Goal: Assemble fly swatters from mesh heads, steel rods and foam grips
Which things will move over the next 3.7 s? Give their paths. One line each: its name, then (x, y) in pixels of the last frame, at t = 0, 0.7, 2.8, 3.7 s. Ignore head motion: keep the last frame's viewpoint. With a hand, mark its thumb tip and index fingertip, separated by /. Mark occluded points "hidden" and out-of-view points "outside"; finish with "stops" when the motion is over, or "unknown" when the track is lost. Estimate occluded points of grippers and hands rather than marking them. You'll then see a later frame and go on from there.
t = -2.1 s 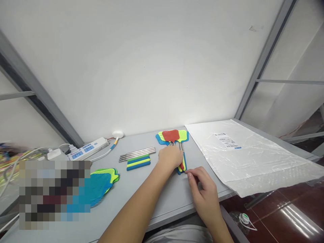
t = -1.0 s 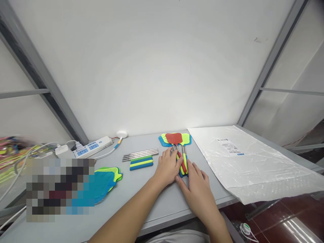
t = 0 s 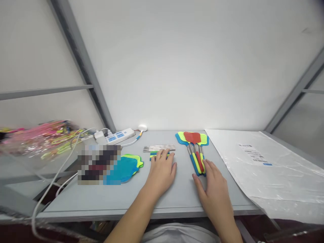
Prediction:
blue foam grip: (154, 159) (165, 165) (169, 184) (164, 187)
telescopic steel rod: hidden (153, 151) (198, 169) (197, 171)
left hand: (175, 164)/(176, 156) (168, 173)/(168, 163) (165, 179)/(166, 178) (167, 177)/(171, 177)
right hand: (196, 176)/(202, 162) (162, 153)/(161, 150) (199, 177)/(197, 169) (205, 171)/(201, 167)

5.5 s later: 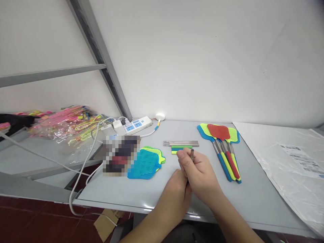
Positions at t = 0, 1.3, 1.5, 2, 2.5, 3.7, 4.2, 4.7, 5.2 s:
blue foam grip: hidden (189, 181) (193, 179) (202, 174) (205, 192) (202, 175) (199, 187) (206, 185) (270, 181)
telescopic steel rod: (191, 159) (195, 164) (205, 162) (231, 166) (232, 182) hidden (219, 205) (223, 195) (227, 187)
left hand: (190, 180)/(196, 168) (193, 182)/(199, 179) (194, 184)/(198, 184) (190, 180)/(191, 185) (192, 196)/(187, 208) (186, 145)/(196, 159) (173, 141)/(222, 156) (181, 139)/(222, 158) (155, 180)/(152, 162)
right hand: (178, 150)/(188, 168) (183, 155)/(191, 171) (197, 151)/(202, 169) (243, 152)/(231, 162) (240, 170)/(223, 180) unknown

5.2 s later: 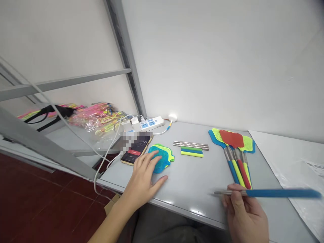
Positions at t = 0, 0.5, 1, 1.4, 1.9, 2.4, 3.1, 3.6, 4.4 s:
blue foam grip: (283, 194) (247, 236) (253, 242) outside (286, 233) (281, 224) (277, 222) (281, 230) (225, 200)
telescopic steel rod: (235, 193) (214, 194) (215, 195) (217, 197) (237, 197) (239, 197) (236, 197) (237, 194) (197, 183)
blue mesh swatter head: (158, 159) (156, 161) (153, 167) (153, 165) (194, 167) (194, 169) (193, 169) (196, 157) (158, 159)
left hand: (164, 173)/(163, 157) (155, 175)/(154, 162) (157, 178)/(155, 163) (147, 176)/(156, 165) (178, 177)/(197, 174) (178, 179)/(198, 176) (182, 187)/(197, 182) (199, 157)/(200, 155) (171, 165)/(180, 163)
right hand: (235, 190)/(229, 187) (214, 199)/(206, 196) (216, 198)/(206, 196) (216, 197)/(205, 196) (241, 189)/(231, 188) (242, 188)/(236, 191) (236, 186)/(230, 191) (240, 185)/(233, 186) (223, 194)/(223, 196)

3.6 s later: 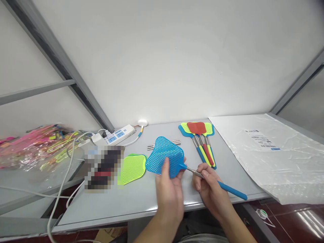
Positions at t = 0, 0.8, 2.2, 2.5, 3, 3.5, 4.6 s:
blue foam grip: (232, 190) (197, 185) (219, 194) (239, 203) outside (264, 193) (242, 122)
telescopic steel rod: (203, 176) (170, 182) (190, 191) (184, 203) (218, 209) (189, 181) (182, 131)
blue mesh swatter head: (165, 157) (127, 174) (138, 181) (67, 202) (164, 181) (88, 174) (86, 122)
left hand: (168, 157)/(170, 154) (142, 175)/(151, 169) (159, 186)/(169, 182) (104, 213)/(126, 197) (208, 202)/(220, 203) (139, 175)/(148, 176) (142, 128)/(149, 129)
right hand: (203, 168)/(199, 171) (194, 181)/(195, 183) (214, 194)/(209, 191) (237, 204)/(228, 197) (214, 206)/(208, 207) (211, 187)/(218, 197) (214, 133)/(216, 136)

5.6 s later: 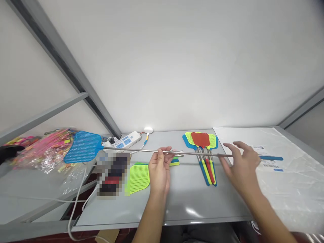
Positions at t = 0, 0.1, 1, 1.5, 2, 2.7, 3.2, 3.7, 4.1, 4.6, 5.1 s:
blue foam grip: (270, 158) (282, 154) hidden hidden (263, 165) (211, 164) (199, 165) (203, 175) (194, 178) (228, 168) (211, 157)
telescopic steel rod: (190, 154) (195, 152) (218, 162) (222, 164) (200, 168) (174, 167) (160, 168) (172, 174) (172, 170) (220, 152) (205, 145)
blue mesh swatter head: (84, 148) (94, 147) (129, 162) (138, 167) (106, 173) (121, 172) (102, 175) (128, 172) (143, 160) (211, 134) (197, 131)
left hand: (160, 150)/(165, 150) (165, 149)/(169, 148) (134, 160)/(144, 158) (150, 162)/(166, 162) (114, 169)/(129, 159) (133, 166)/(146, 157) (113, 169)/(128, 157) (142, 168)/(156, 163) (152, 159)/(166, 159) (203, 181)/(206, 169) (197, 178)/(202, 173)
right hand: (224, 155)/(226, 147) (220, 156)/(227, 147) (236, 157)/(235, 168) (214, 160)/(207, 167) (246, 161)/(246, 166) (218, 159)/(217, 164) (211, 161)/(208, 155) (209, 164)/(202, 169) (193, 180)/(188, 178) (226, 171)/(225, 165) (211, 158)/(210, 154)

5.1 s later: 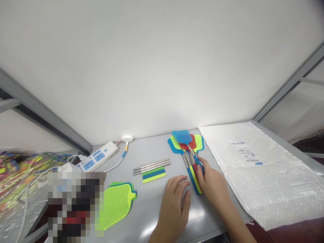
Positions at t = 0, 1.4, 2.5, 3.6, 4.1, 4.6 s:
blue foam grip: (199, 165) (197, 173) (198, 174) (195, 183) stops
telescopic steel rod: (192, 152) (190, 158) (191, 158) (189, 162) stops
blue mesh swatter head: (182, 137) (181, 142) (184, 141) (182, 145) stops
lime foam grip: (154, 178) (154, 178) (154, 178) (154, 183) (158, 194) (161, 192)
left hand: (187, 194)/(192, 187) (186, 192)/(191, 187) (197, 194)/(199, 177) (159, 199)/(161, 184) (161, 196)/(164, 190) (161, 194)/(165, 192)
right hand: (199, 166)/(198, 160) (197, 172)/(202, 177) (198, 176)/(199, 177) (165, 184)/(163, 185) (157, 164)/(158, 165) (155, 166)/(156, 157)

